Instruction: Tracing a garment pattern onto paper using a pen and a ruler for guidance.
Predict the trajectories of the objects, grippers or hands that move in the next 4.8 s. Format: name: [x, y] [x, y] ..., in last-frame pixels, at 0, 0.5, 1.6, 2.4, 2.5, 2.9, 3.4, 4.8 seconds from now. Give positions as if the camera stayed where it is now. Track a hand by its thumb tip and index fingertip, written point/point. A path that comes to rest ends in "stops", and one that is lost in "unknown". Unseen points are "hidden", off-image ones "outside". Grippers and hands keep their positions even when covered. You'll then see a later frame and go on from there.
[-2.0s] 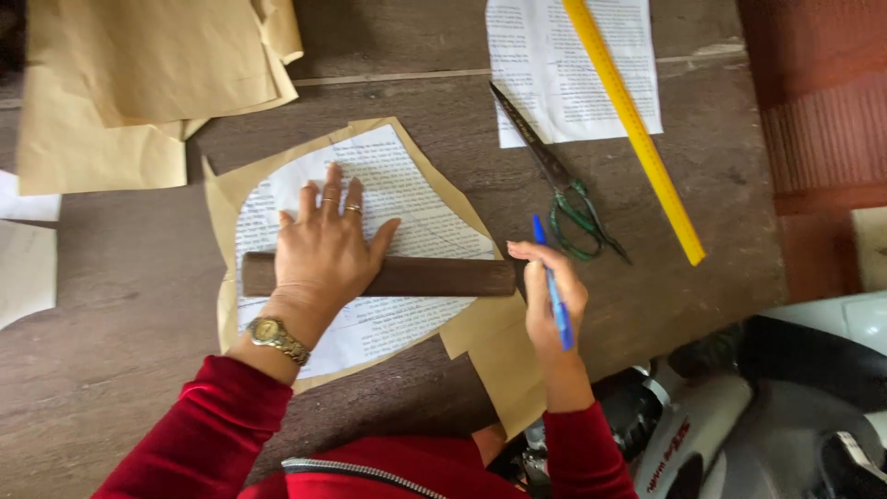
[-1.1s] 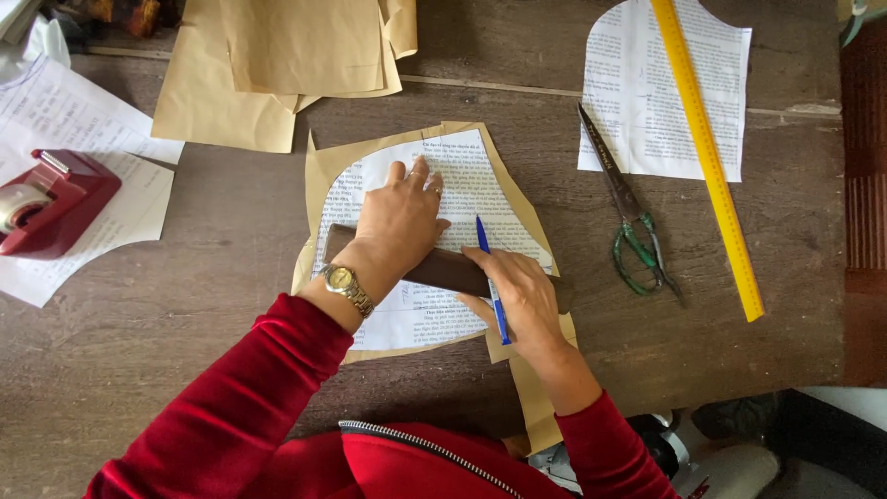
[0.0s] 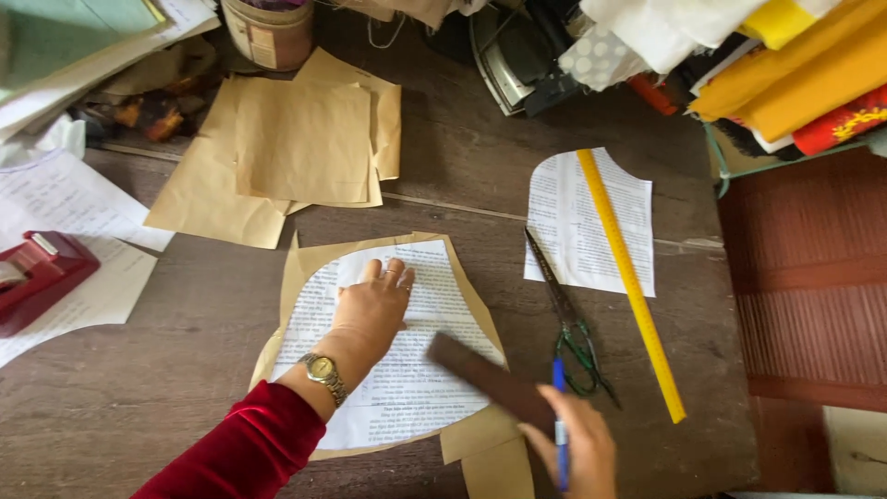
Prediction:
dark wooden bar: [510, 392] [511, 216] [477, 161] stops
blue pen: [560, 423] [544, 250] [488, 235] [444, 230] stops
left hand: [398, 334]/[408, 265] [400, 324]/[406, 277] [392, 325]/[396, 279] [399, 320]/[403, 278] stops
right hand: [524, 423]/[542, 388] [510, 253]/[539, 227] [473, 220]/[465, 198] [417, 228]/[415, 226] stops

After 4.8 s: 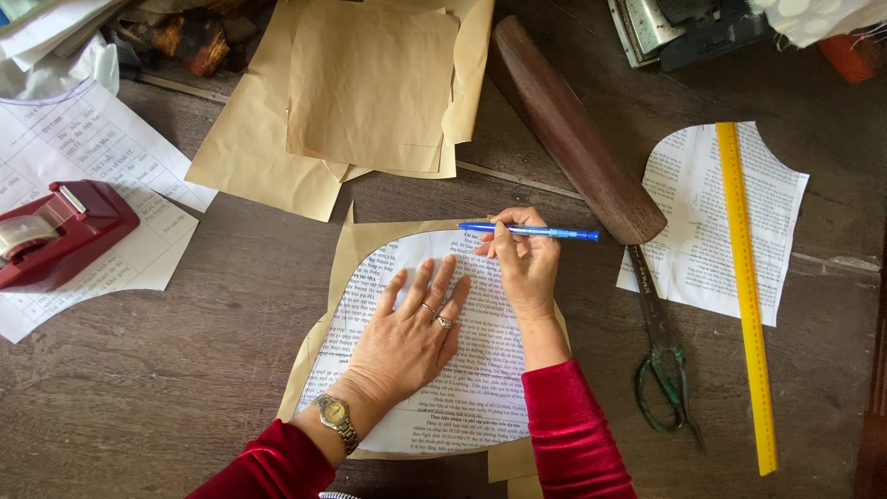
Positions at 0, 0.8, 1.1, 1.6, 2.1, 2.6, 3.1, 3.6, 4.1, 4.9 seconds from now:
blue pen: [529, 230] [533, 271] [498, 333] [489, 334] [489, 334] [484, 331] [486, 327] [485, 336] [489, 337] [618, 348]
left hand: [454, 332]/[470, 279] [456, 340]/[468, 289] [456, 342]/[461, 290] [455, 327]/[443, 276] [415, 395]/[406, 346] [329, 334]/[326, 298] [313, 349]/[310, 305] [378, 399]/[382, 341] [441, 430]/[454, 338] [441, 439]/[476, 313]
right hand: [496, 228]/[492, 227] [507, 253]/[495, 237] [478, 324]/[480, 298] [467, 328]/[471, 305] [467, 332]/[469, 310] [461, 329]/[463, 307] [463, 326]/[463, 306] [464, 331]/[464, 309] [473, 334]/[469, 311] [631, 325]/[624, 298]

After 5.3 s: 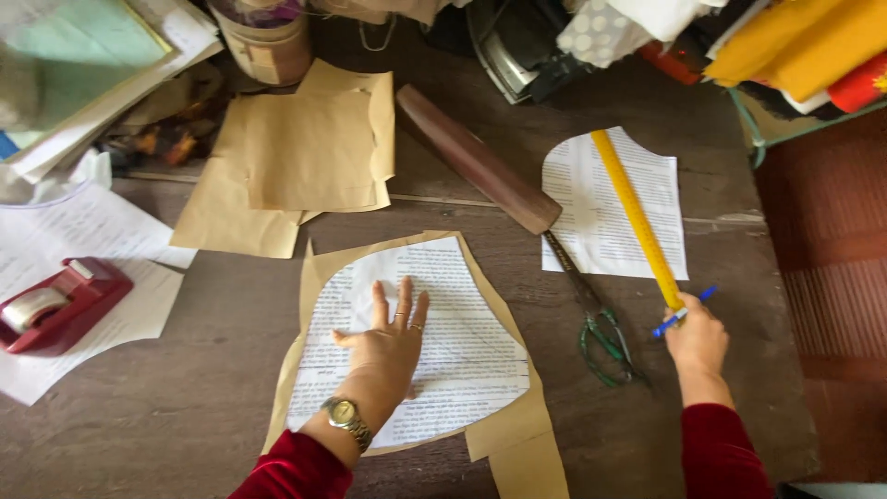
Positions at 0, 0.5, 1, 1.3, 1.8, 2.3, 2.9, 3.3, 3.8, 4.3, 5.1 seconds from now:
blue pen: [685, 312] [708, 322] [617, 307] [435, 272] [440, 270] [439, 276] [430, 293] stops
yellow ruler: [654, 252] [668, 256] [595, 284] [303, 298] [310, 298] [313, 290] [311, 289] [317, 283] [324, 281] [320, 280] [316, 282]
red tape dispenser: [60, 306] [60, 306] [60, 306] [60, 306] [60, 306] [60, 306] [60, 306] [60, 306] [51, 309] [11, 292] [48, 274]
white handwritten paper pattern piece: [76, 229] [76, 229] [76, 229] [76, 229] [76, 229] [76, 229] [76, 229] [76, 229] [76, 229] [22, 211] [71, 215]
off-white paper pattern piece: [91, 326] [91, 326] [91, 326] [91, 326] [91, 326] [91, 326] [91, 326] [91, 326] [91, 326] [71, 298] [67, 292]
left hand: [408, 406]/[425, 296] [405, 400]/[422, 292] [388, 361]/[419, 300] [382, 367]/[414, 309] [379, 373]/[411, 311] [398, 397]/[406, 316] [342, 298]/[349, 278] [347, 286]/[354, 284] [191, 294]/[194, 267] [50, 302]/[26, 224] [377, 285]/[389, 266]
right hand: [668, 312]/[677, 295] [695, 316]/[701, 307] [587, 292]/[597, 290] [422, 285]/[414, 276] [412, 279]/[416, 265] [410, 283]/[415, 271] [406, 288]/[416, 283] [408, 287]/[420, 282] [407, 284]/[420, 280] [407, 283]/[420, 281] [414, 280]/[417, 279]

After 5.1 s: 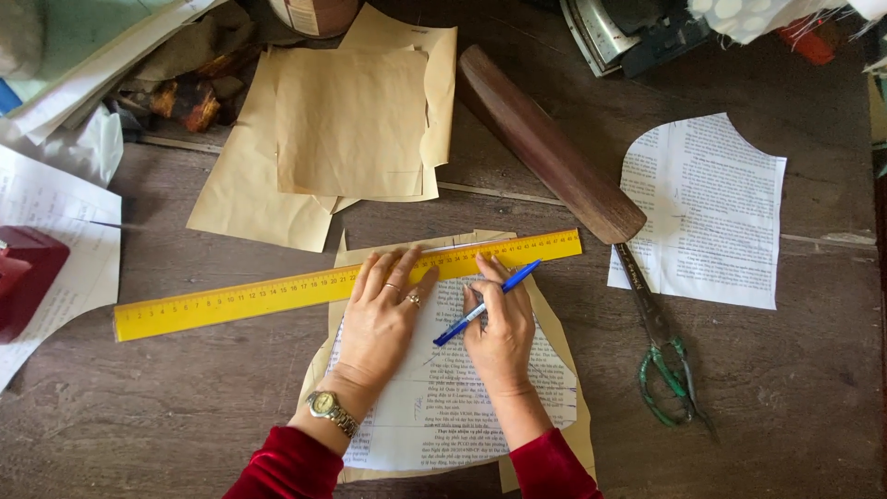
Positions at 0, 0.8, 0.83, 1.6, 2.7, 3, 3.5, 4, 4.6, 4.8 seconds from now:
left hand: [420, 290]/[436, 270] [415, 285]/[432, 266] [415, 285]/[432, 266] [416, 285]/[435, 265] [416, 283]/[436, 265] [416, 282]/[435, 264] [415, 281]/[434, 263] [415, 281]/[434, 263] [422, 313]/[441, 273] [418, 315]/[444, 275]
right hand: [463, 289]/[468, 290] [465, 290]/[467, 289] [464, 290]/[467, 288] [465, 290]/[468, 288] [466, 289]/[469, 287] [465, 288]/[468, 287] [465, 287]/[468, 286] [464, 286]/[467, 285] [470, 286]/[468, 286] [486, 287]/[478, 273]

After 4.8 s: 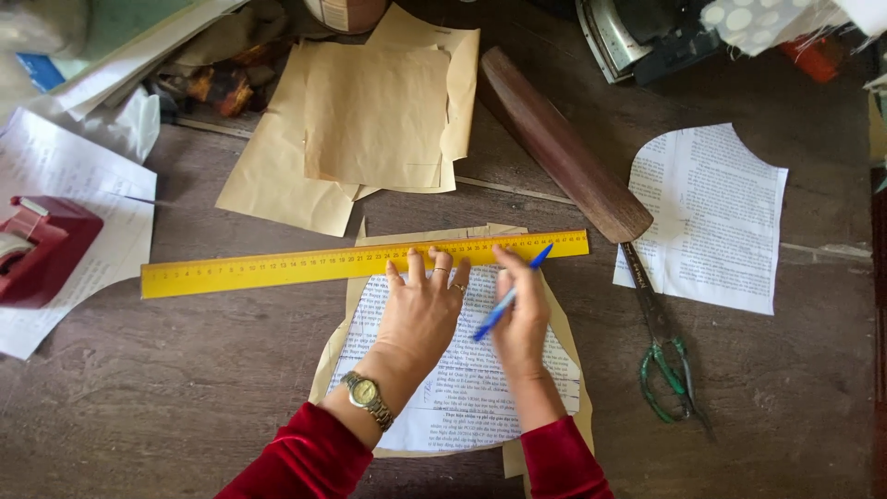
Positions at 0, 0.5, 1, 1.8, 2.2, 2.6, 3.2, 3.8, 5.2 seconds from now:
blue pen: [513, 292] [507, 223] [411, 220] [489, 277] [482, 275] [465, 263] [696, 334] [592, 340] [485, 308]
yellow ruler: [367, 262] [361, 264] [367, 260] [364, 263] [367, 264] [368, 259] [660, 229] [678, 322] [678, 322]
left hand: [435, 304]/[461, 267] [438, 307]/[457, 268] [458, 313]/[447, 284] [441, 312]/[459, 268] [435, 375]/[455, 321] [424, 379]/[458, 322] [424, 383]/[460, 330] [439, 395]/[460, 325] [445, 395]/[438, 324]
right hand: [502, 279]/[494, 265] [477, 226]/[475, 228] [383, 235]/[377, 235] [474, 276]/[459, 264] [471, 279]/[460, 271] [467, 265]/[449, 256] [666, 325]/[675, 318] [577, 321]/[582, 298] [470, 304]/[476, 280]

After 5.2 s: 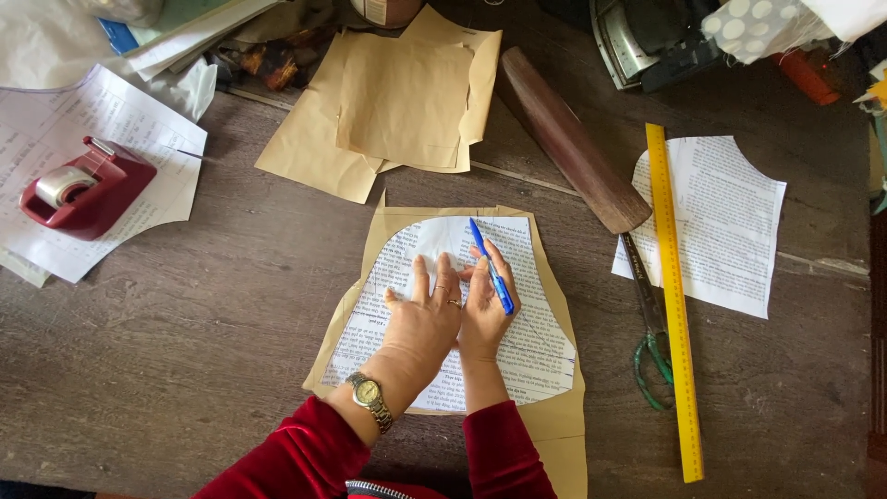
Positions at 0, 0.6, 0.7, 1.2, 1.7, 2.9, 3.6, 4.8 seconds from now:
blue pen: [492, 266] [495, 265] [494, 264] [491, 268] [451, 281] [432, 286] [446, 278] [436, 274]
left hand: [450, 347]/[448, 282] [449, 344]/[445, 282] [449, 345]/[445, 283] [450, 352]/[449, 287] [436, 350]/[431, 321] [446, 369]/[416, 308] [438, 363]/[421, 297] [438, 364]/[423, 295]
right hand: [479, 262]/[486, 240] [483, 262]/[491, 240] [482, 262]/[491, 240] [479, 263]/[479, 244] [436, 279]/[431, 269] [423, 285]/[410, 277] [440, 279]/[428, 269] [427, 276]/[417, 264]

